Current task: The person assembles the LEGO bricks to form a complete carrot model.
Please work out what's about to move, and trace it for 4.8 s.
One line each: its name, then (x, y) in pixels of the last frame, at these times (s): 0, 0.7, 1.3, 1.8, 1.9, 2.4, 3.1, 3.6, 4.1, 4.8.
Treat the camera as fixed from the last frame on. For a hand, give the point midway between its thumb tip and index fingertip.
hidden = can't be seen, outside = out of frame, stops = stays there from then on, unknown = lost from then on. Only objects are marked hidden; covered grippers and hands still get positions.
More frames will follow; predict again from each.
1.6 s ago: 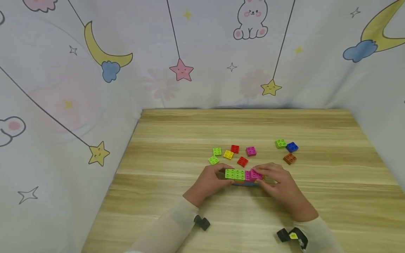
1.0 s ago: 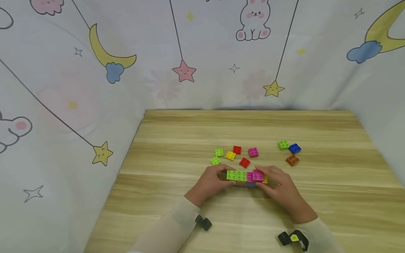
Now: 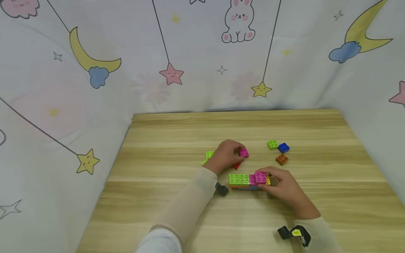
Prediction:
multicolored LEGO carrot model: (250, 182) (245, 180) (240, 182) (240, 182) (240, 182) (240, 182) (242, 181) (252, 187) (269, 191) (267, 189)
pink square brick: (244, 153) (238, 169) (240, 177) (239, 177) (239, 177) (239, 177) (241, 177) (252, 183) (270, 187) (269, 185)
brown square brick: (282, 160) (282, 160) (282, 160) (282, 160) (282, 160) (282, 160) (282, 160) (282, 160) (282, 160) (274, 153)
left hand: (241, 153) (234, 169) (235, 178) (235, 178) (235, 178) (234, 178) (227, 169) (234, 157) (275, 159) (272, 154)
right hand: (252, 178) (246, 175) (241, 177) (242, 177) (241, 177) (242, 176) (244, 177) (254, 183) (272, 187) (270, 185)

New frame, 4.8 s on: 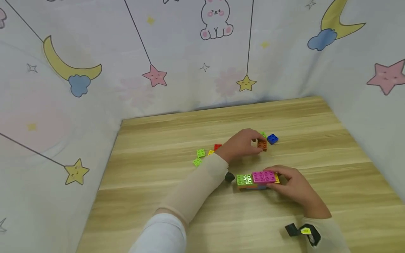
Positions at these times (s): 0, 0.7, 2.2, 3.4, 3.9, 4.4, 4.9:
multicolored LEGO carrot model: (258, 181) (233, 176) (229, 177) (226, 178) stops
pink square brick: (258, 177) (232, 172) (229, 173) (226, 173) stops
brown square brick: (262, 145) (217, 171) (218, 174) (214, 174) stops
blue square brick: (272, 139) (272, 139) (272, 139) (272, 139) (270, 139) (253, 146) (231, 171)
left hand: (260, 147) (216, 171) (216, 175) (212, 175) stops
right hand: (260, 177) (234, 172) (231, 172) (229, 172) (265, 137) (250, 147) (226, 172)

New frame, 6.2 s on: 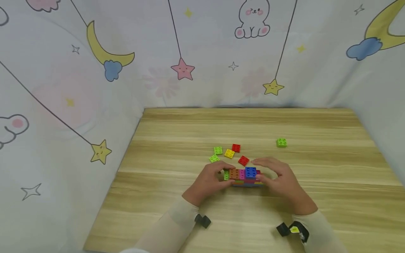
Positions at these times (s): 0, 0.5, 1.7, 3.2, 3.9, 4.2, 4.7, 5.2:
lime green square brick: (282, 143) (281, 142) (238, 171) (235, 173) stops
flat red brick: (244, 161) (244, 161) (244, 161) (244, 161) (251, 156) (251, 168) (250, 171) (251, 172)
right hand: (251, 166) (276, 141) (234, 173) (242, 155) (244, 157) (246, 169) (244, 173) (244, 175)

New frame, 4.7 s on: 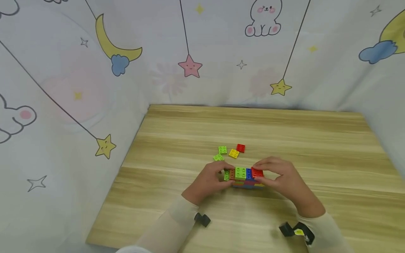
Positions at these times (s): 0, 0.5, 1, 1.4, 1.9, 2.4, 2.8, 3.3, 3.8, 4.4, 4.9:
flat lime green brick: (218, 158) (218, 158) (218, 158) (218, 158) (218, 159) (230, 166) (234, 170) stops
left hand: (231, 175) (231, 176) (231, 176) (222, 161) (215, 158) (227, 165) (232, 171) (232, 171) (233, 173) (218, 148) (219, 150)

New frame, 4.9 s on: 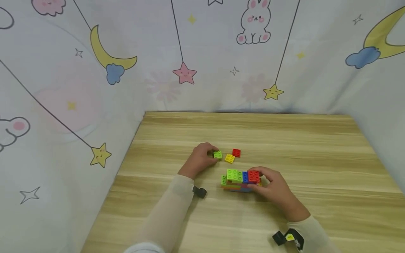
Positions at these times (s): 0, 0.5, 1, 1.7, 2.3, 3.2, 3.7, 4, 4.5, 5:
flat red brick: (254, 176) (253, 176) (254, 176) (254, 176) (249, 177) stops
flat lime green brick: (218, 155) (226, 169) (227, 173) (227, 173) (223, 174) stops
flat red brick: (236, 153) (236, 153) (236, 153) (236, 153) (236, 153) (239, 154) (255, 173) (254, 177) stops
left hand: (215, 154) (223, 169) (224, 173) (226, 173) (223, 181) stops
right hand: (243, 178) (243, 177) (243, 177) (243, 177) (249, 163) (232, 154) (249, 173) (248, 180) (246, 180) (242, 176)

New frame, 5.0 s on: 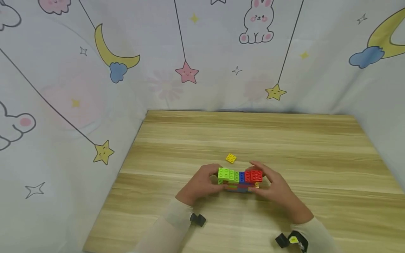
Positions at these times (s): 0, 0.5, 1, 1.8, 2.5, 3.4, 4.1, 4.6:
multicolored LEGO carrot model: (239, 182) (246, 181) (246, 182) (246, 181) (246, 182) (246, 181) (245, 176) (244, 177)
brown square brick: hidden (232, 182) (233, 182) hidden hidden hidden (234, 170) (233, 169)
blue square brick: (242, 177) (248, 176) (249, 177) (250, 181) (250, 182) (250, 182) (250, 166) (247, 164)
lime green square brick: (236, 178) (242, 177) (243, 177) hidden hidden hidden (239, 166) (238, 164)
flat red brick: (249, 176) (255, 176) (255, 175) (255, 174) (254, 175) (254, 175) (254, 160) (252, 160)
flat lime green brick: (232, 174) (237, 174) (238, 174) (237, 173) (236, 174) (237, 175) (235, 160) (233, 160)
flat lime green brick: (224, 173) (230, 172) (230, 173) (231, 171) (231, 173) (230, 173) (229, 156) (229, 157)
flat red brick: (257, 176) (263, 174) (264, 174) (263, 174) (262, 175) (262, 174) (259, 157) (257, 158)
flat yellow brick: (232, 158) (232, 158) (232, 159) (246, 172) (246, 174) (245, 175) (244, 160) (242, 160)
left hand: (225, 181) (221, 157) (227, 158) (242, 173) (241, 176) (240, 175) (224, 174) (223, 174)
right hand: (244, 175) (245, 181) (245, 180) (246, 179) (245, 180) (244, 179) (254, 171) (251, 173)

